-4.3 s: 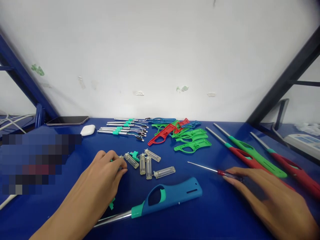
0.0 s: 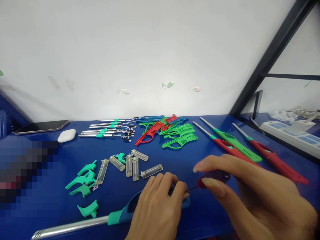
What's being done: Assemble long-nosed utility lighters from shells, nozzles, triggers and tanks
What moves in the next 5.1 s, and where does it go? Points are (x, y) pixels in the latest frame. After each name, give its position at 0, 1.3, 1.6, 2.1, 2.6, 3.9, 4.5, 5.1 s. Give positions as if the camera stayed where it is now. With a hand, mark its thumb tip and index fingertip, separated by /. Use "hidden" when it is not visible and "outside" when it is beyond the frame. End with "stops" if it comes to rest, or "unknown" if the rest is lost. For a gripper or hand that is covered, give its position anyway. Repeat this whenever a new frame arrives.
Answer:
blue long-nosed lighter: (127, 212) (130, 209) (130, 207) (130, 208) (130, 207) (129, 213) (128, 214) (121, 218)
red and purple screwdriver: (203, 183) (210, 180) (212, 182) (213, 182) (212, 181) (201, 186) (199, 182) (194, 185)
left hand: (181, 190)/(185, 195) (185, 192)/(189, 197) (189, 195)/(189, 201) (188, 193)/(191, 200) (188, 195)/(190, 203) (185, 199)/(188, 191) (186, 199)/(187, 191) (184, 203)/(182, 188)
right hand: (197, 177)/(198, 174) (208, 168)/(198, 160) (212, 172)/(202, 162) (215, 169)/(203, 158) (212, 169)/(200, 159) (199, 185)/(194, 176) (194, 181)/(180, 156) (194, 181)/(184, 168)

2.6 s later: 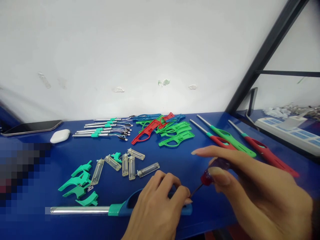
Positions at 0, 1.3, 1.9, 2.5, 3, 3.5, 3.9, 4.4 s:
blue long-nosed lighter: (126, 207) (124, 213) (123, 214) (117, 219) stops
red and purple screwdriver: (206, 179) (195, 184) (194, 179) (190, 182) (188, 185) (190, 179) (188, 187) (190, 192)
left hand: (184, 193)/(187, 200) (181, 197)/(185, 189) (182, 197)/(183, 188) (180, 201)/(179, 186) (178, 201)/(177, 185) (178, 199)/(178, 185) (178, 198)/(178, 186) (176, 196)/(178, 182)
right hand: (206, 166)/(195, 156) (194, 183)/(188, 174) (188, 179)/(174, 154) (189, 179)/(178, 166) (186, 185)/(175, 174) (194, 177)/(177, 166) (193, 185)/(174, 170) (187, 196)/(182, 185)

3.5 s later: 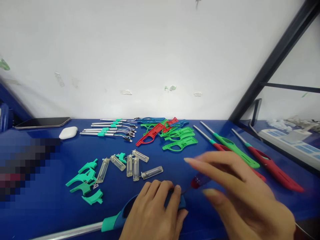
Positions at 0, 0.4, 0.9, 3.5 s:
blue long-nosed lighter: (122, 218) (122, 218) (122, 218) (234, 162)
red and purple screwdriver: (195, 183) (194, 191) (196, 196) (195, 170)
left hand: (182, 203)/(181, 189) (181, 202)/(181, 191) (180, 200)/(181, 187) (99, 177)/(112, 170)
right hand: (201, 182)/(186, 169) (200, 189)/(184, 172) (194, 198)/(191, 187) (204, 151)/(197, 144)

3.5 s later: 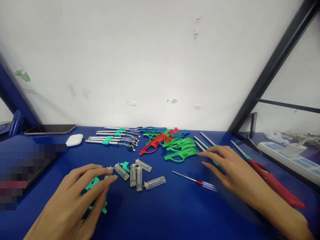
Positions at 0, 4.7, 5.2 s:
green lighter shell half: (182, 155) (174, 224) (176, 224)
right hand: (205, 162)/(198, 155) (181, 237)/(168, 213) (183, 232)/(181, 217)

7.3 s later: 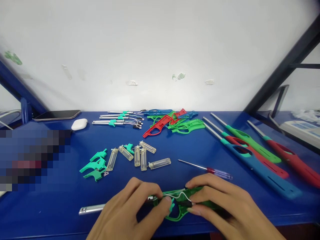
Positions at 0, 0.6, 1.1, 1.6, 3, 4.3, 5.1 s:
metal nozzle with teal collar and wires: (122, 205) (123, 204) (122, 205) (120, 209) (121, 204) (125, 196) (125, 195)
teal plastic trigger: (170, 205) (170, 202) (178, 204) (179, 205) (177, 205) stops
left hand: (150, 203)/(167, 203) (144, 197)/(164, 195) (159, 198)/(172, 197) (151, 197)/(172, 198) (147, 200)/(173, 196) (144, 200)/(168, 196) (146, 201)/(168, 195)
right hand: (187, 204)/(189, 207) (188, 204)/(190, 209) (191, 204)/(189, 210) (192, 203)/(187, 209) (190, 209)/(187, 208) (189, 209)/(186, 205) (183, 199)/(180, 205)

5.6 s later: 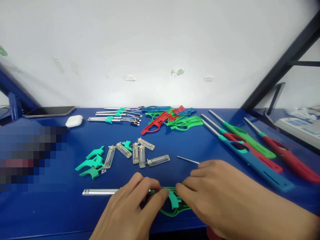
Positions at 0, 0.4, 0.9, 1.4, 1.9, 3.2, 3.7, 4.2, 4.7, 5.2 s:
left hand: (142, 200)/(167, 190) (145, 199)/(166, 193) (153, 208)/(166, 194) (155, 211)/(164, 203) (162, 210)/(168, 202) (159, 209)/(167, 198) (159, 214)/(166, 206) (165, 206)/(168, 202) (162, 207)/(167, 194) (166, 206)/(168, 202)

